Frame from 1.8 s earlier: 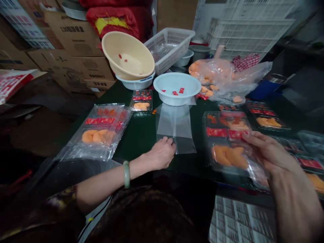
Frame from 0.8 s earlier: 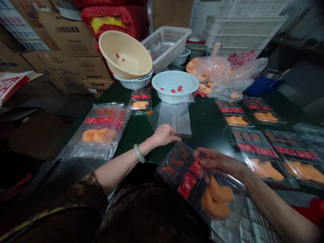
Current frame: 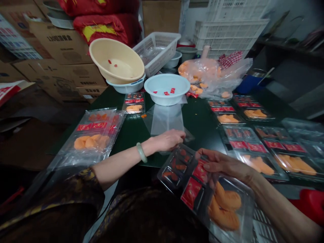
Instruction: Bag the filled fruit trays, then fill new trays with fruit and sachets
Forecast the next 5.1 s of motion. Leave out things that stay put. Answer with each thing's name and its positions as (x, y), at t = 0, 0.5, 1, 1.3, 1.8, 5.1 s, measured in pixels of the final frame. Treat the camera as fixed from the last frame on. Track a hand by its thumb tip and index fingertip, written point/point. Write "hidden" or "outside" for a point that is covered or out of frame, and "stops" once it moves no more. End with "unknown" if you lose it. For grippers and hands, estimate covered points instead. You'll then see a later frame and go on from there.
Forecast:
filled clear fruit tray: (205, 191) (210, 194) (200, 187) (195, 185) (178, 166) (88, 133)
filled clear fruit tray: (134, 104) (134, 104) (134, 104) (134, 104) (134, 104) (147, 101)
clear plastic bag: (168, 130) (177, 137) (188, 134) (186, 135) (175, 147) (84, 139)
left hand: (178, 144)/(179, 147) (187, 153)/(190, 159) (173, 145)/(167, 149) (168, 146)/(168, 150) (157, 156)/(161, 159) (121, 98)/(119, 93)
right hand: (203, 168)/(199, 161) (209, 171)/(200, 151) (207, 171)/(199, 153) (205, 170)/(200, 153) (188, 152)/(192, 150) (152, 100)/(147, 101)

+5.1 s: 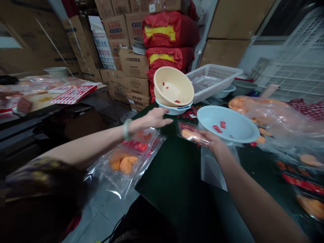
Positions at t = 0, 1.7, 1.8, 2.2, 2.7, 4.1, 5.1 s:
filled clear fruit tray: (193, 134) outside outside outside outside outside (206, 201)
clear plastic bag: (217, 165) (238, 192) (239, 192) (234, 189) (231, 185) (216, 188) (205, 181)
light blue plastic basin: (226, 126) (226, 126) (226, 126) (226, 126) (226, 126) (226, 126) (220, 124)
left hand: (170, 124)/(169, 117) (232, 195)/(237, 201) (234, 195)/(235, 203) (223, 193)/(222, 190) (205, 183)/(204, 188) (188, 201)/(196, 190) (181, 207)/(195, 199)
right hand: (196, 131)/(190, 130) outside outside outside/(251, 215) outside/(251, 212) outside/(234, 233) (219, 134)/(218, 132)

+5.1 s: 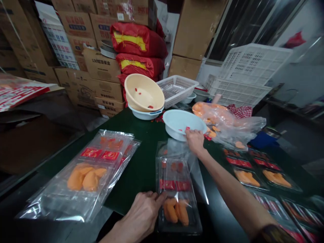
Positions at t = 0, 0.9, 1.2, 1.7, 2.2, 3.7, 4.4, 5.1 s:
filled clear fruit tray: (176, 194) (173, 169) (162, 165) (170, 173) (184, 178) (124, 136) stops
clear plastic bag: (175, 177) (173, 170) (162, 169) (170, 177) (184, 182) (121, 143) stops
clear plastic bag: hidden hidden hidden hidden hidden (172, 166) (186, 169) (194, 172)
left hand: (155, 208)/(168, 196) (161, 209)/(167, 202) (155, 202)/(156, 192) (153, 189)/(155, 187) (159, 201)/(158, 187) (129, 133)/(124, 125) (183, 181)/(178, 162) (193, 182)/(189, 162)
right hand: (185, 134)/(184, 133) (178, 193)/(177, 197) (172, 190)/(171, 191) (180, 201)/(178, 204) (177, 199)/(176, 203) (166, 141)/(165, 140) (197, 153)/(196, 155) (201, 147)/(199, 148)

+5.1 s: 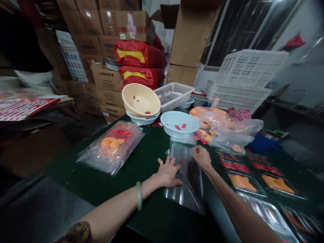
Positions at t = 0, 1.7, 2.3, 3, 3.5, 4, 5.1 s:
filled clear fruit tray: (239, 173) hidden outside outside outside outside outside
clear plastic bag: (185, 175) (182, 167) (187, 170) (186, 175) (189, 174) (194, 191) (203, 189)
left hand: (182, 185)/(181, 165) (177, 189)/(177, 188) (186, 184)/(180, 184) (192, 188)/(188, 189) (188, 197)/(185, 199) (197, 204)/(192, 208) (186, 200)/(185, 205)

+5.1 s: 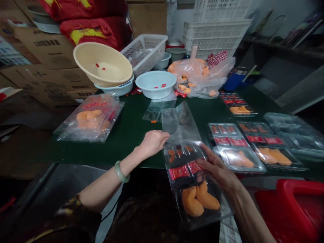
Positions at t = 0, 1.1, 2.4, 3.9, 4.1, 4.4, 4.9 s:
filled clear fruit tray: (192, 181) (194, 178) (172, 137) (181, 129) (181, 130) (182, 132) (186, 144)
clear plastic bag: (180, 127) (182, 131) (173, 131) (182, 128) (184, 130) (180, 130) (145, 136)
left hand: (168, 138)/(168, 142) (169, 138)/(170, 135) (156, 145)/(163, 137) (196, 144)/(194, 149) (177, 118)/(175, 117) (164, 117)/(161, 114) (118, 126)/(121, 125)
right hand: (198, 160)/(197, 143) (201, 159)/(200, 143) (174, 158)/(174, 147) unknown

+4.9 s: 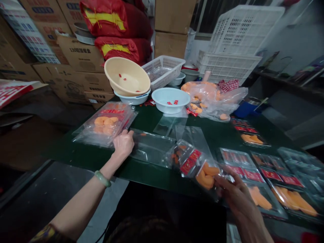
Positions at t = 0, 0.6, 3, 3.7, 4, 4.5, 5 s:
filled clear fruit tray: (196, 167) (193, 156) hidden hidden (194, 153) stops
clear plastic bag: (151, 148) (144, 144) stops
clear plastic tray lid: hidden (194, 154) hidden hidden hidden (147, 129) (191, 147)
small red dried fruit piece: hidden hidden (134, 96) (133, 90) (157, 87) (200, 137) hidden
left hand: (131, 135)/(133, 134) (189, 166)/(191, 163) unknown
right hand: (213, 174)/(221, 168) (209, 173)/(215, 173) (135, 97)/(136, 96) (131, 89)/(134, 90) (156, 88)/(158, 88) (199, 139)/(199, 141) (214, 135)/(206, 137)

